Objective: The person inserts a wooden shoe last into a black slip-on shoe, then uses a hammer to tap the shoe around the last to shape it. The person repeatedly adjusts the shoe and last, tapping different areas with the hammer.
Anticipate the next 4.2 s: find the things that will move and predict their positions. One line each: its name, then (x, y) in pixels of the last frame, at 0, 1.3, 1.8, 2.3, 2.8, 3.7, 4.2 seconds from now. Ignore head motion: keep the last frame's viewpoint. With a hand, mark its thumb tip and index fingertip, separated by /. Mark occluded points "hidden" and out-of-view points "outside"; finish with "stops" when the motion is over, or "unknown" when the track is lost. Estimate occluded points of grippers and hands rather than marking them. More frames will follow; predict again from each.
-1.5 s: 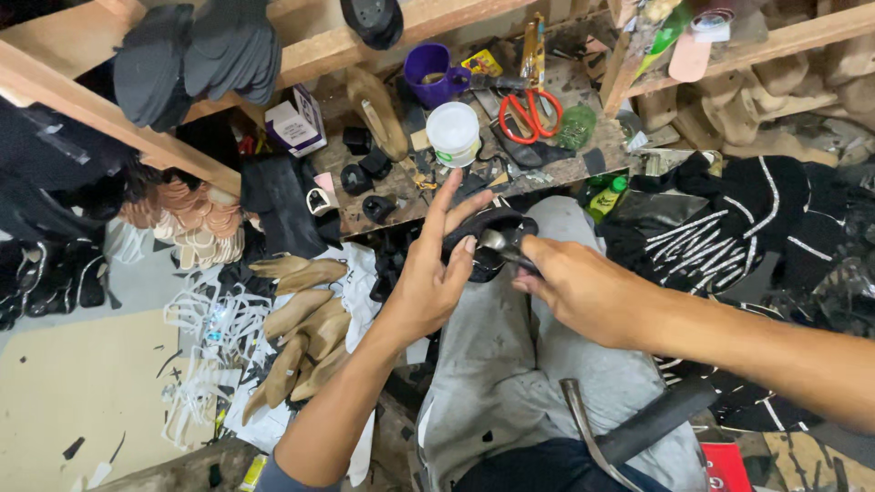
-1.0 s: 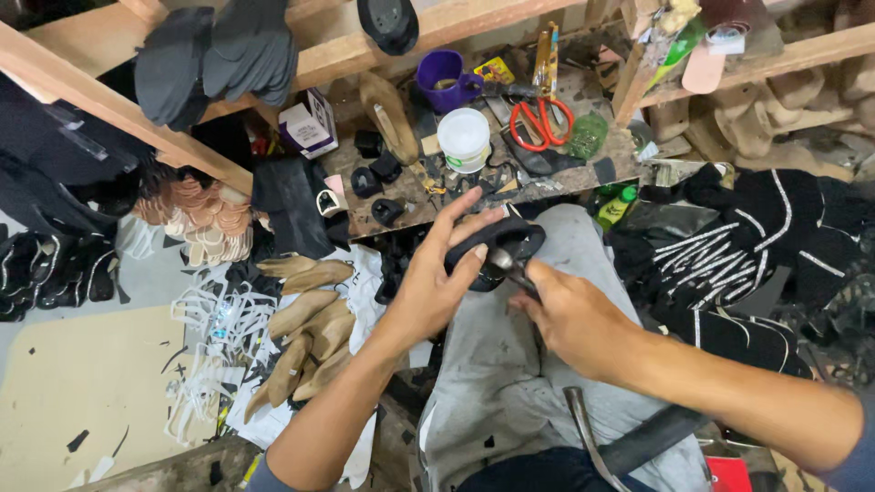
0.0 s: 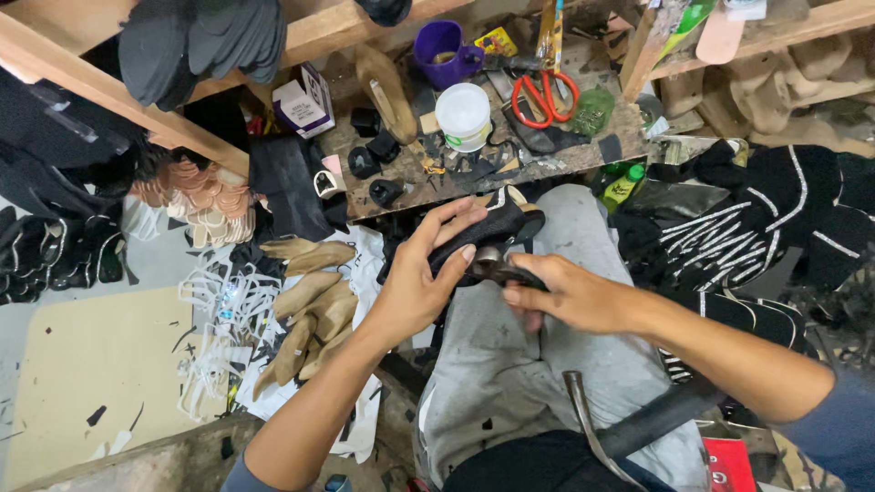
black pointed shoe with rhinestone strap: (485, 238) (529, 276) (532, 270) (531, 281) (537, 279) (529, 293) (534, 310)
metal pincers: (509, 273) (519, 409) stops
metal cobbler's hammer with black handle: (632, 432) (720, 284) (656, 240) (552, 206) (571, 236) (549, 248) (624, 342)
left hand: (469, 251)/(467, 203) (488, 186)/(542, 215) (491, 185)/(543, 210) (492, 184)/(511, 180) (500, 185)/(545, 214) (500, 186)/(542, 209) (514, 253)/(528, 245)
right hand: (501, 299)/(506, 292) (674, 310)/(692, 291) (581, 245)/(593, 235) (549, 246)/(562, 236) (570, 252)/(577, 249) (562, 262)/(579, 248) (613, 349)/(606, 340)

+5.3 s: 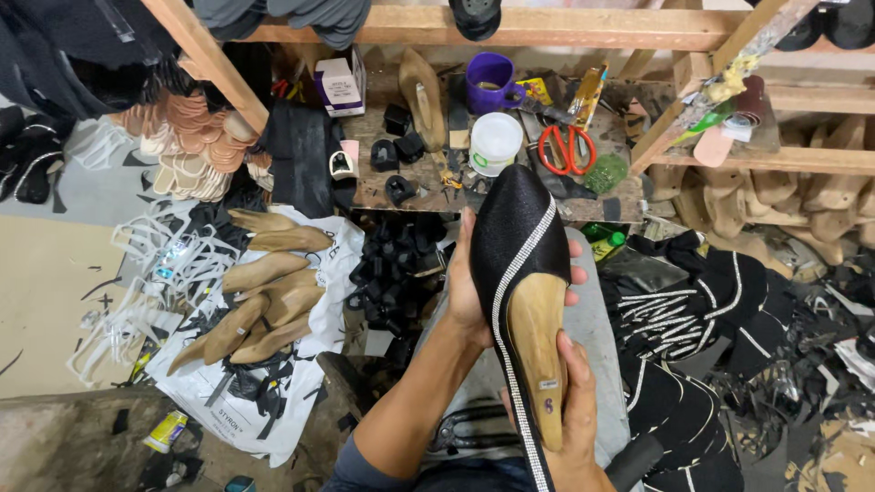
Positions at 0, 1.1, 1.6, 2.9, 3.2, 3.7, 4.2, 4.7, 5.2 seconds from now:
black pointed shoe with rhinestone strap: (520, 253) (485, 253) (458, 236) (448, 231) (432, 225) (470, 232) (476, 238) (484, 278) (436, 204)
wooden shoe last: (537, 342) (535, 285) (514, 278) (509, 266) (490, 264) (518, 283) (525, 288) (546, 344) hidden
metal pincers: (479, 429) (479, 429) (479, 429) (479, 429) (479, 429) (479, 429) (479, 429) (479, 429) (460, 431)
left hand: (458, 206)/(559, 214) (438, 222)/(489, 207) (412, 217)/(459, 201) (497, 257)/(483, 229) (477, 251)/(467, 224) (490, 263)/(481, 232) (433, 246)/(470, 232) (426, 194)/(453, 180) (397, 197)/(404, 180)
right hand: (508, 395)/(568, 342) (543, 359)/(559, 313) (591, 339)/(584, 338) (560, 335)/(564, 327) (743, 308)/(637, 287) (526, 300)/(520, 277) (522, 327)/(528, 289) (554, 315)/(524, 303) (487, 431)/(487, 396)

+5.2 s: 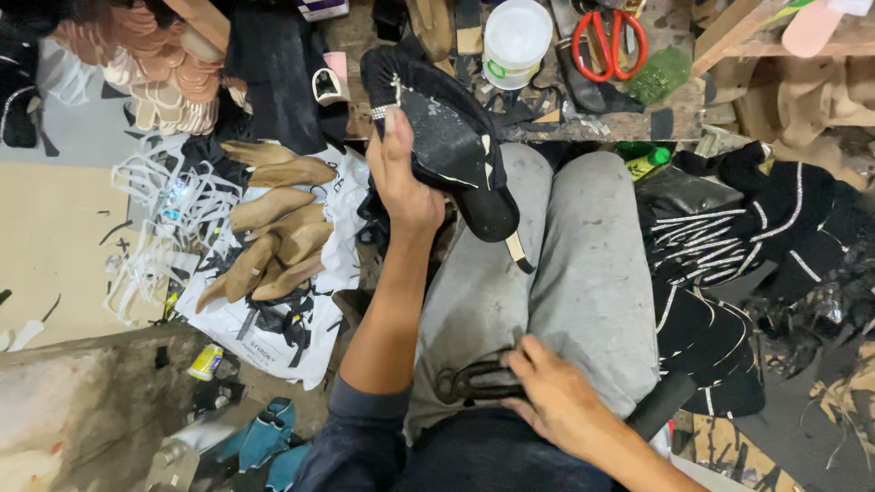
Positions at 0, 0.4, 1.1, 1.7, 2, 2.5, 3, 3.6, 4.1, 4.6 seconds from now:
black pointed shoe with rhinestone strap: (444, 139) (475, 146) (497, 163) (444, 122) (469, 149) (488, 139) (516, 143) (406, 145) (476, 180) (426, 157)
wooden shoe last: hidden hidden hidden hidden hidden hidden (583, 186) (597, 230) (560, 171) (569, 230)
metal pincers: (481, 381) (491, 361) (531, 313) (518, 329) (692, 109) (687, 77) (686, 119) stops
left hand: (393, 135)/(401, 109) (445, 143)/(440, 123) (473, 165)/(470, 128) (409, 119)/(411, 103) (452, 150)/(425, 125) (473, 133)/(460, 96) (445, 143)/(478, 97) (324, 149)/(423, 93) (424, 177)/(492, 140) (362, 154)/(431, 110)
right hand: (510, 394)/(510, 358) (509, 391)/(501, 346) (527, 306)/(510, 296) (512, 340)/(518, 336) (672, 134)/(680, 115) (671, 86)/(695, 52) (578, 256)/(583, 211) (613, 334)/(647, 275) (578, 282)/(621, 222) (606, 312)/(635, 260)

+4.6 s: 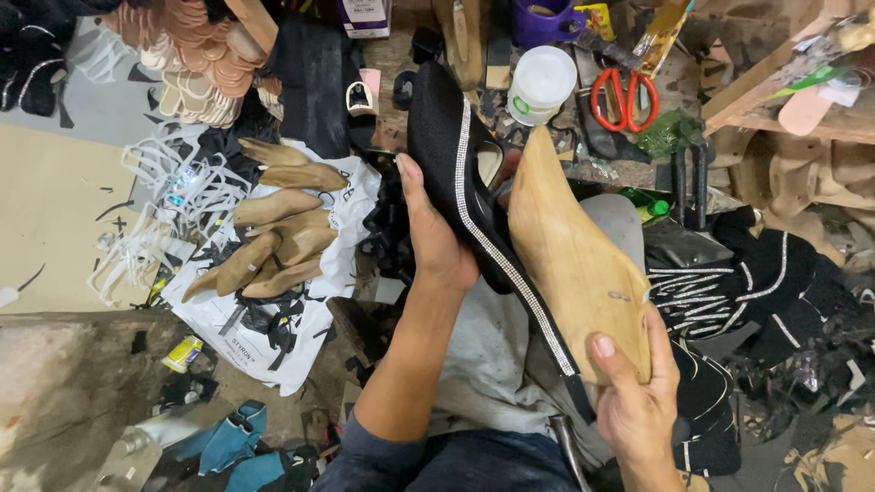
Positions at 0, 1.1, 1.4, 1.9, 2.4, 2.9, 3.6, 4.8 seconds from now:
black pointed shoe with rhinestone strap: (451, 171) (451, 185) (461, 180) (504, 215) (480, 197) (476, 194) (420, 164) (474, 230)
wooden shoe last: (574, 260) (572, 247) (595, 243) (579, 185) (543, 200) (539, 202) (497, 184) (536, 217)
left hand: (394, 159)/(461, 129) (396, 174)/(465, 155) (418, 182)/(469, 153) (465, 196)/(513, 181) (452, 190)/(496, 167) (466, 188)/(507, 168) (461, 177)/(469, 161) (478, 189)/(498, 185)
right hand: (603, 342)/(634, 296) (596, 295)/(613, 259) (610, 311)/(630, 264) (584, 252)/(608, 213) (556, 265)/(569, 229) (556, 265)/(565, 232) (576, 337)/(567, 326) (622, 301)/(621, 294)

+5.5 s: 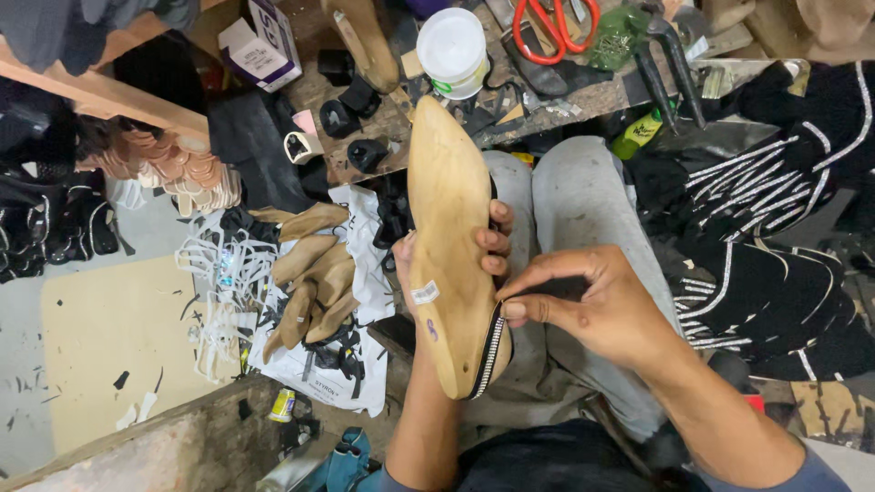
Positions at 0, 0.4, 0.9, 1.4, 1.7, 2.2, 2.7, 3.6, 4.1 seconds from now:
black pointed shoe with rhinestone strap: (492, 198) (499, 201) (457, 210) (443, 190) (335, 231) (404, 264) (461, 274) (449, 271) (504, 183)
wooden shoe last: (453, 246) (453, 254) (423, 278) (526, 222) (616, 277) (581, 381) stops
left hand: (410, 240)/(493, 197) (413, 250)/(491, 205) (439, 273)/(528, 234) (453, 231)/(480, 205) (269, 254)/(342, 196) (324, 268)/(446, 226) (375, 275)/(484, 240) (363, 256)/(455, 194) (493, 282)/(511, 228)
right hand: (515, 309)/(506, 296) (513, 311)/(513, 294) (509, 328)/(509, 314) (536, 286)/(563, 213) (616, 341)/(628, 277) (483, 395)/(476, 357) (502, 308)/(513, 211) (477, 368)/(468, 284) (510, 235)/(531, 99)

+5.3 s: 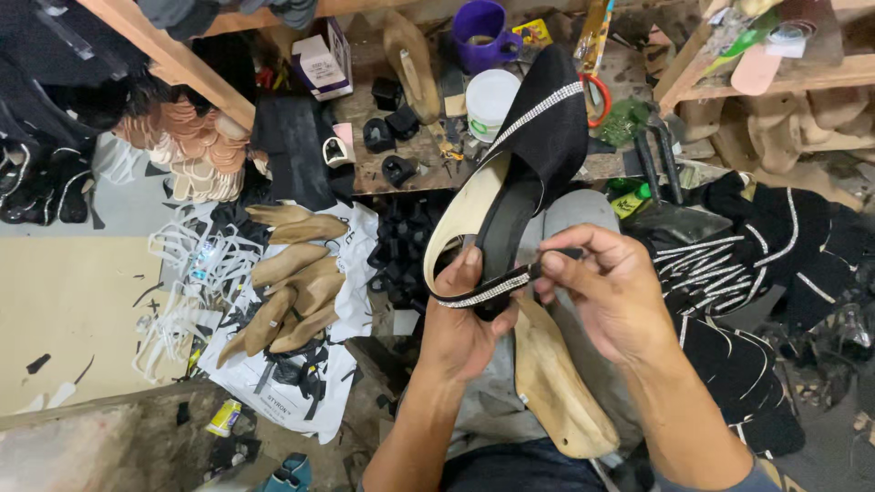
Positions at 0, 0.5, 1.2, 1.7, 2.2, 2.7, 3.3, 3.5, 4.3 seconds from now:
black pointed shoe with rhinestone strap: (522, 171) (536, 173) (543, 211) (510, 212) (511, 208) (514, 207) stops
left hand: (467, 251)/(506, 242) (491, 268)/(518, 272) (505, 307)/(498, 261) (473, 246)/(488, 244) (478, 245)/(487, 243) (474, 242)/(491, 245) (480, 240)/(492, 240) (488, 244)/(492, 237) (488, 238)/(497, 241)
right hand: (555, 260)/(547, 248) (539, 250)/(549, 242) (537, 265)/(545, 263) (511, 254)/(519, 255) (504, 251)/(507, 249) stops

